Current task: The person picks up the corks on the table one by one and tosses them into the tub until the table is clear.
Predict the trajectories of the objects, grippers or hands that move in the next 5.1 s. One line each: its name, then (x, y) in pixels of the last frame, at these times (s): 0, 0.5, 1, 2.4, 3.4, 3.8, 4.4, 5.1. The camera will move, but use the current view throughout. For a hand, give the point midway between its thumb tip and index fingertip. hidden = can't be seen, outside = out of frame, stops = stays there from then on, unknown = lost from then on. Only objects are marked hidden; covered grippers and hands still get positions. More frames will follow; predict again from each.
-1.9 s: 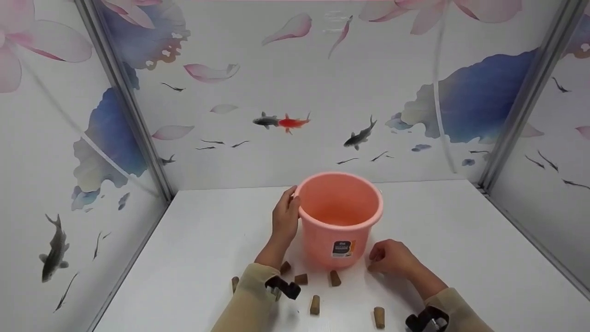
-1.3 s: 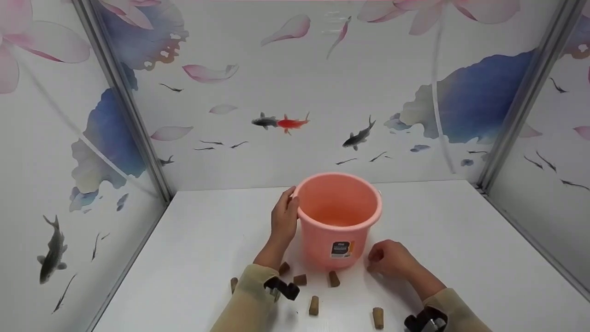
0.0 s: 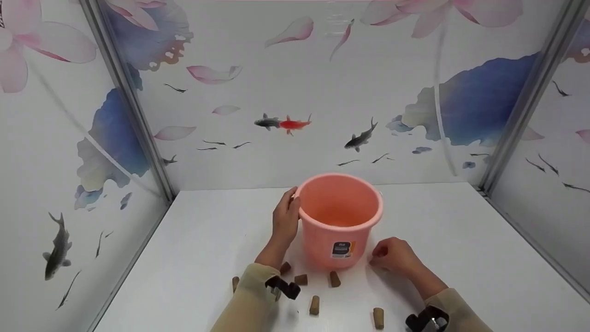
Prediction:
small brown cork: (373, 263) (398, 240) (408, 223) (391, 188) (365, 184) (361, 183) (354, 183) hidden
right hand: (373, 258) (395, 242) (407, 222) (390, 190) (361, 187) (357, 186) stops

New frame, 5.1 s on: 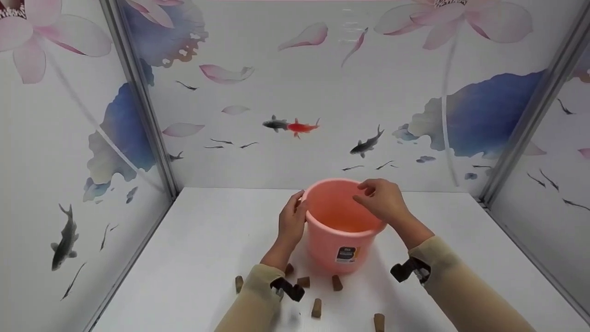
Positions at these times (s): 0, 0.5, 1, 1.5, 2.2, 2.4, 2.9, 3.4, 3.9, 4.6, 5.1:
right hand: (360, 194) (375, 192) (386, 195) (387, 213) (375, 240) (374, 249) (364, 268) (361, 285) (362, 293) (364, 307) (367, 318)

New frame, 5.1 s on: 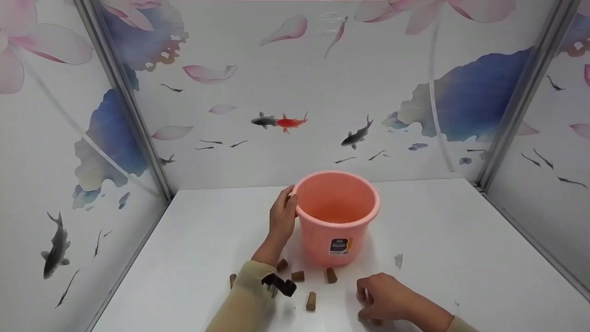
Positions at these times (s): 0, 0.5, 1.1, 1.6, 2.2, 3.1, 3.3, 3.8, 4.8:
small brown cork: (375, 319) (374, 319) (372, 318) (383, 293) (398, 271) (402, 231) (402, 224) (402, 207) (359, 188)
right hand: (363, 308) (366, 313) (365, 310) (377, 287) (395, 263) (402, 223) (403, 217) (404, 201) (362, 182)

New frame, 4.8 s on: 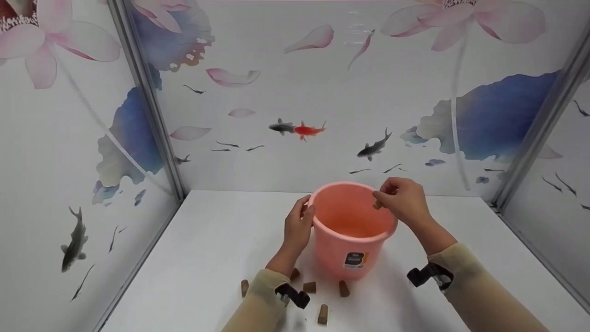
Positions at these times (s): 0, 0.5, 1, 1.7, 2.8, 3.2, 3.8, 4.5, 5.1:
small brown cork: (378, 204) (363, 197) hidden hidden hidden hidden hidden hidden hidden
left hand: (318, 200) (317, 200) (317, 200) (318, 199) (316, 198) (317, 198) (295, 191) (296, 229) (275, 259)
right hand: (380, 197) (364, 190) (371, 191) (416, 199) (388, 200) stops

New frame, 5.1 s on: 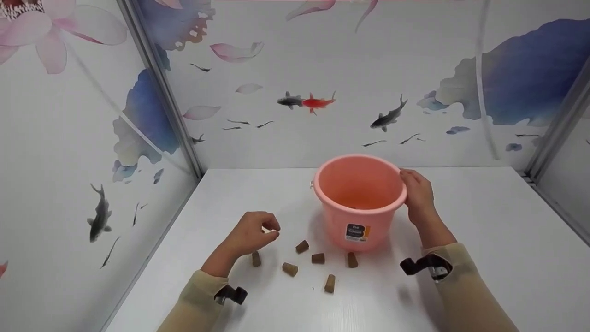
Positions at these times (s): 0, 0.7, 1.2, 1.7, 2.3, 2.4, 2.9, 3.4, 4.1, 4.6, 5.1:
small brown cork: (256, 259) (256, 259) (256, 259) (256, 259) (256, 259) (256, 259) (257, 259) (257, 258) (262, 256) (270, 238) (279, 212)
left hand: (284, 231) (268, 250) (266, 252) (266, 257) (266, 258) (265, 259) (265, 258) (265, 259) (271, 257) (279, 238) (291, 211)

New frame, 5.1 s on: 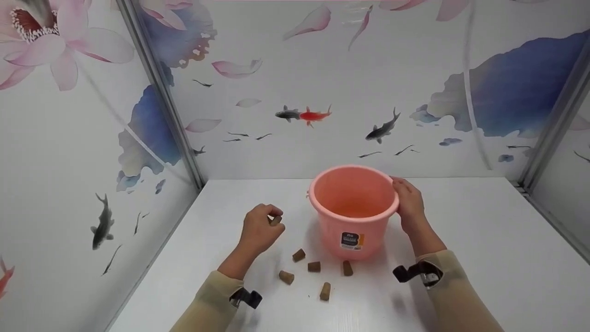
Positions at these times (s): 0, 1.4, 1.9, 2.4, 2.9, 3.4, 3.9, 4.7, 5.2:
small brown cork: (276, 220) (320, 184) (336, 176) (349, 173) (353, 172) hidden hidden hidden hidden
left hand: (287, 220) (329, 182) (345, 178) (357, 175) (360, 174) (360, 178) (353, 176) (338, 182) (324, 195)

